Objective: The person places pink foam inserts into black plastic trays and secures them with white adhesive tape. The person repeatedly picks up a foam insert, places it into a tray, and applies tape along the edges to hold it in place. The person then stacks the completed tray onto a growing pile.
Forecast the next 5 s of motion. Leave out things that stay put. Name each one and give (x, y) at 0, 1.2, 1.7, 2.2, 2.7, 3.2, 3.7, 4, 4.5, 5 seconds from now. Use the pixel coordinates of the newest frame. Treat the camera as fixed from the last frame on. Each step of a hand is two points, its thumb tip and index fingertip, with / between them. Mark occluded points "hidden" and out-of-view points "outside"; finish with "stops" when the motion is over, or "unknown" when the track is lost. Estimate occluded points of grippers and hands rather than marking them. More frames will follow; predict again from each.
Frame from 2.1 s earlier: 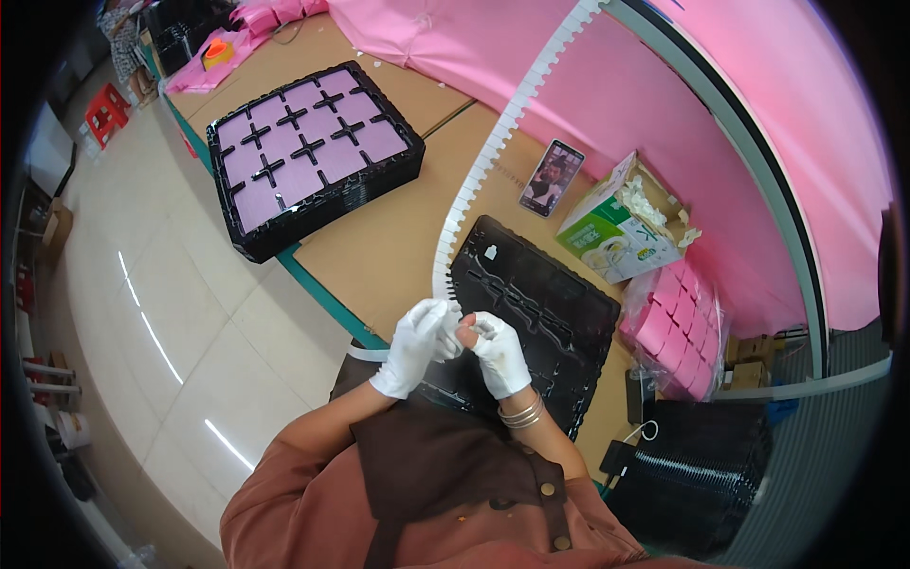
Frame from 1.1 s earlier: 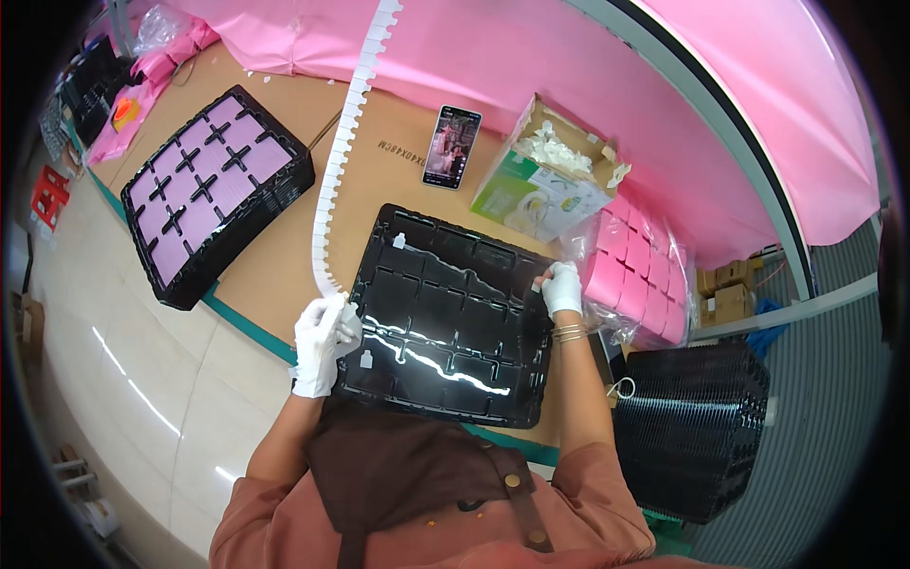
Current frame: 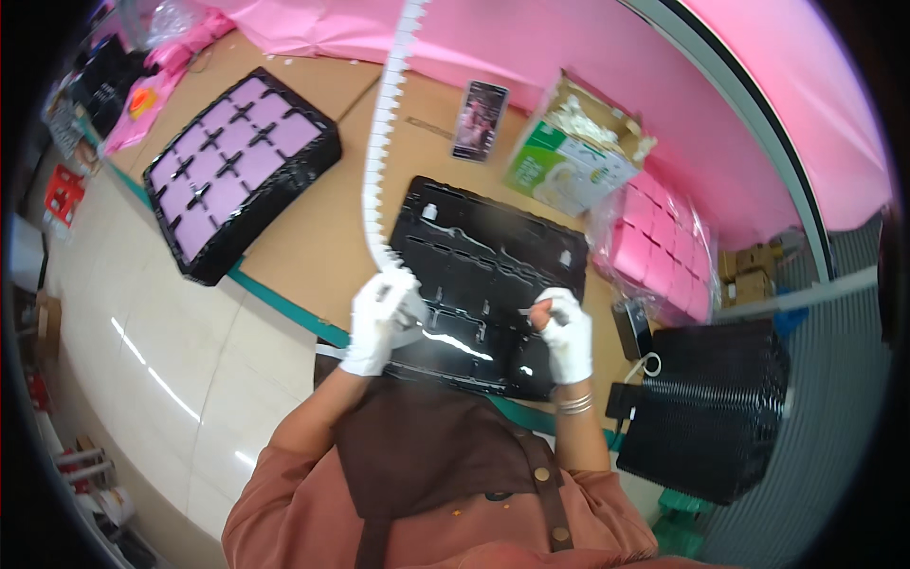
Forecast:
white adhesive tape strip: (378, 149) (376, 167) (377, 169) (388, 132) (381, 131) (380, 131) (335, 130) (327, 133) (324, 151) (329, 152)
left hand: (405, 281)/(409, 277) (381, 278)/(386, 284) (382, 280)/(387, 286) (387, 283)/(391, 287) (388, 293)/(391, 297) (392, 292)/(394, 295) (317, 267)/(325, 272) (314, 274)/(321, 279) (320, 270)/(326, 277) (324, 271)/(329, 276)
right hand: (529, 314)/(536, 312) (559, 367)/(559, 362) (554, 374)/(561, 373) (647, 161)/(645, 153) (567, 260)/(572, 258) (614, 183)/(615, 177) (445, 213)/(440, 209) (435, 215)/(442, 214) (590, 145)/(587, 137) (408, 327)/(414, 324)

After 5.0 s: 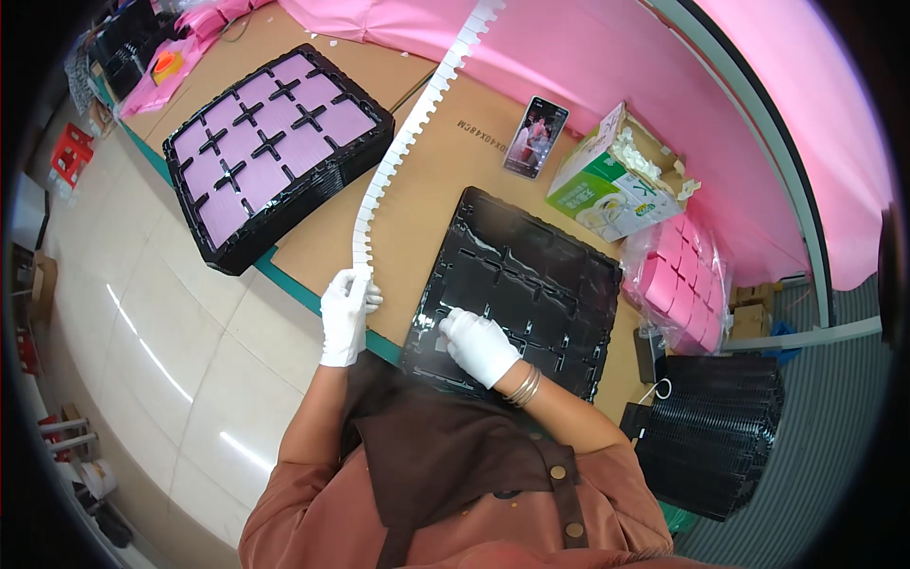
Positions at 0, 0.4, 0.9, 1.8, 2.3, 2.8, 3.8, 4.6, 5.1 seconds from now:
white adhesive tape strip: (400, 149) (405, 152) (437, 122) (566, 137) stops
pink foam insert: (684, 282) (684, 282) (684, 282) (695, 281) (663, 295) (519, 273) (526, 312) stops
left hand: (366, 272)/(369, 277) (369, 272)/(373, 277) (345, 280)/(339, 265) (561, 306)/(560, 286) (629, 304)/(625, 309) (452, 255)/(450, 257) (468, 294)/(456, 266) (487, 273)/(485, 251) (490, 228)/(480, 224)
right hand: (448, 337)/(453, 335) (454, 367)/(462, 360) (707, 214)/(701, 209) (655, 274)/(658, 278) (601, 372)/(603, 367) (575, 307)/(585, 302) (574, 374)/(587, 356) (597, 308)/(599, 298) (599, 287)/(601, 282)

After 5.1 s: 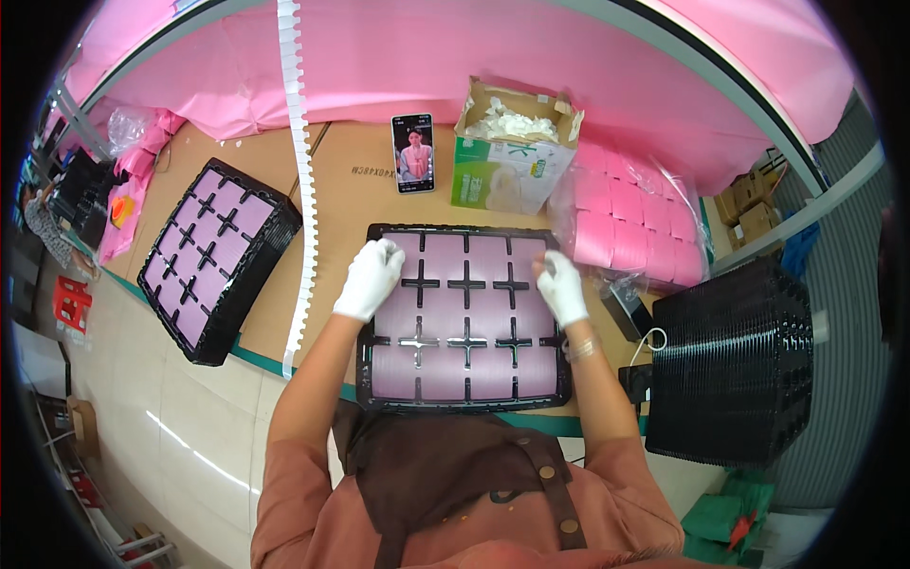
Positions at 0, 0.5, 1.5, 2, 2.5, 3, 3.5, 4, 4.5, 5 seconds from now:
white adhesive tape strip: (306, 188) (306, 188) (306, 188) (306, 188) (306, 188) (301, 177) (238, 218) (244, 223) (246, 206) (262, 208)
black plastic tray: (465, 317) (460, 325) (407, 315) (191, 262) (207, 254) stops
pink foam insert: (465, 317) (462, 324) (412, 310) (192, 261) (207, 254) stops
left hand: (400, 253)/(394, 252) (406, 403)/(386, 400) (318, 394)/(292, 370) (170, 340)/(162, 339) (178, 339)/(162, 336) (335, 289)/(328, 290) (308, 288)/(316, 288) (322, 309)/(326, 311) (313, 320)/(314, 311) (335, 322)/(346, 315)
right hand: (538, 263)/(541, 257) (537, 369)/(552, 375) (582, 336)/(567, 322) (450, 362)/(446, 357) (397, 340)/(395, 337) (380, 357)/(375, 356) (346, 351)/(348, 350) (364, 322)/(371, 315) (405, 259)/(409, 251) (353, 323)/(358, 313)

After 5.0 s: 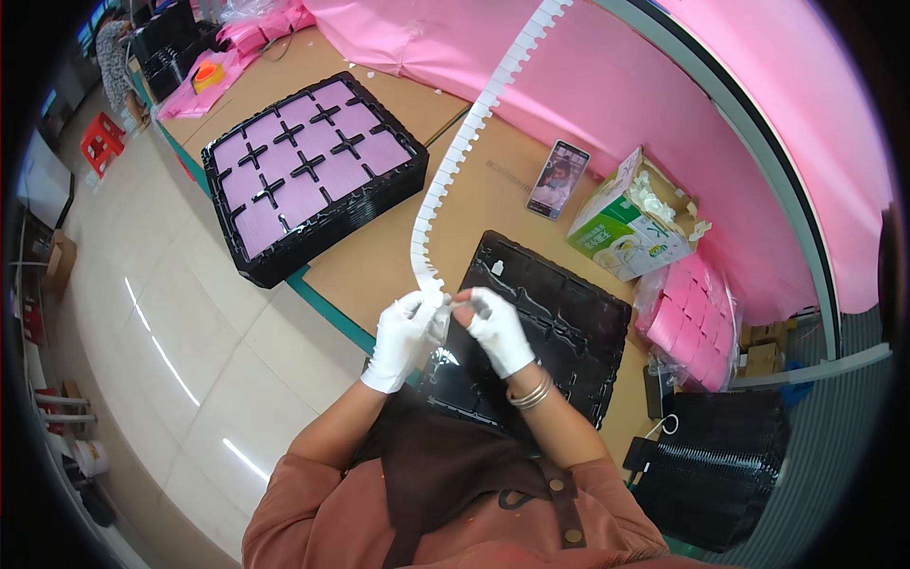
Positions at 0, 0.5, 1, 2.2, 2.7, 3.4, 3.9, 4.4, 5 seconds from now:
white adhesive tape strip: (449, 164) (424, 182) (420, 189) (432, 181) (468, 181) (506, 186) (467, 192) (477, 203) (496, 218)
left hand: (437, 303)/(445, 300) (427, 293)/(428, 291) (414, 295)/(417, 304) (442, 307)/(445, 306) (437, 310)/(439, 314) (494, 332)/(499, 327) (461, 307)/(465, 315) (423, 302)/(425, 305) (434, 313)/(432, 315)
right hand: (452, 311)/(457, 303) (471, 343)/(482, 337) (460, 369)/(475, 363) (593, 318)/(596, 322) (611, 322)/(613, 317) (496, 348)/(497, 341) (567, 368)/(574, 366) (584, 421)/(587, 415) (587, 418)/(589, 412)

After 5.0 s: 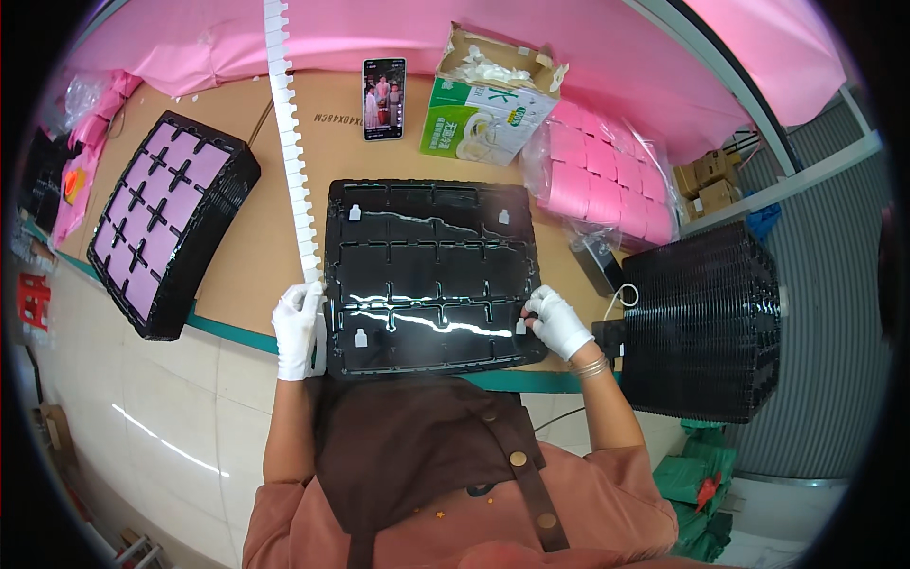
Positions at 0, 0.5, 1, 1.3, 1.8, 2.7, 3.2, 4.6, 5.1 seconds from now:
white adhesive tape strip: (294, 171) (292, 170) (288, 144) (290, 141) (289, 146) (292, 133) (293, 132) (288, 145) (267, 130)
left hand: (315, 286)/(318, 289) (316, 290)/(318, 294) (317, 289)/(319, 294) (322, 292)/(323, 295) (323, 294)/(323, 297) (330, 298)/(328, 297) (330, 295)/(328, 297) (325, 294)/(324, 296) (294, 293)/(295, 286)
right hand: (529, 322)/(528, 317) (531, 330)/(531, 327) (563, 86)/(558, 79) (515, 211)/(509, 208) (510, 224)/(514, 220) (370, 210)/(371, 204) (412, 145)/(411, 140) (480, 87)/(477, 82) (552, 179)/(568, 177)

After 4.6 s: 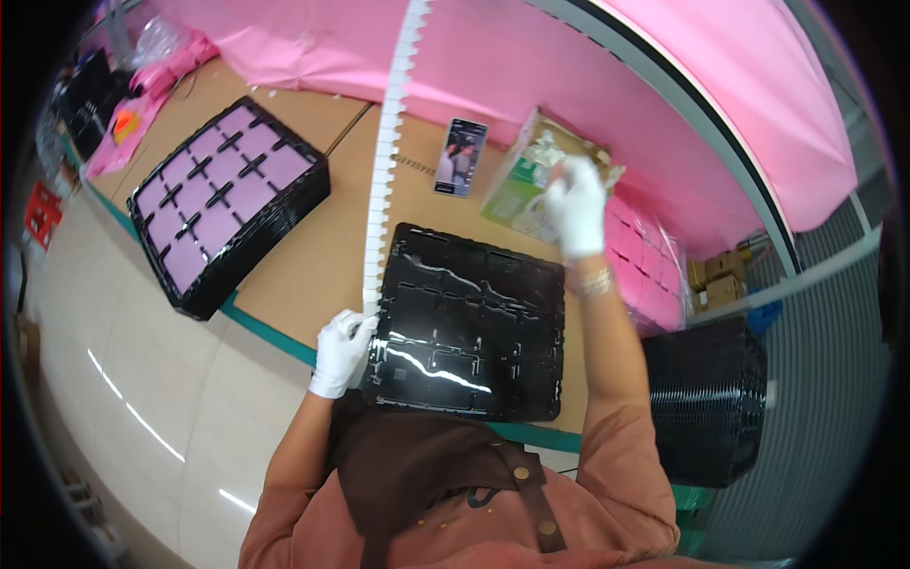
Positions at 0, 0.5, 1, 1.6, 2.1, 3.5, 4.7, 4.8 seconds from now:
white adhesive tape strip: (382, 178) (366, 157) stops
pink foam insert: (641, 263) (641, 263) (643, 269) (644, 266) (638, 261) (469, 339) (493, 331) (496, 325)
left hand: (373, 322)/(370, 323) (342, 313)/(342, 306) (283, 304)/(268, 291) (483, 325)/(482, 307) (535, 324)/(532, 314) (421, 336)/(417, 322) (443, 328)/(430, 301) (444, 307)/(426, 270)
right hand: (557, 176)/(556, 170) (588, 263)/(601, 263) (592, 263)/(601, 266) (588, 265)/(601, 262) (597, 263)/(599, 262) (507, 288)/(509, 285) (543, 320)/(545, 327) (550, 312)/(552, 315)

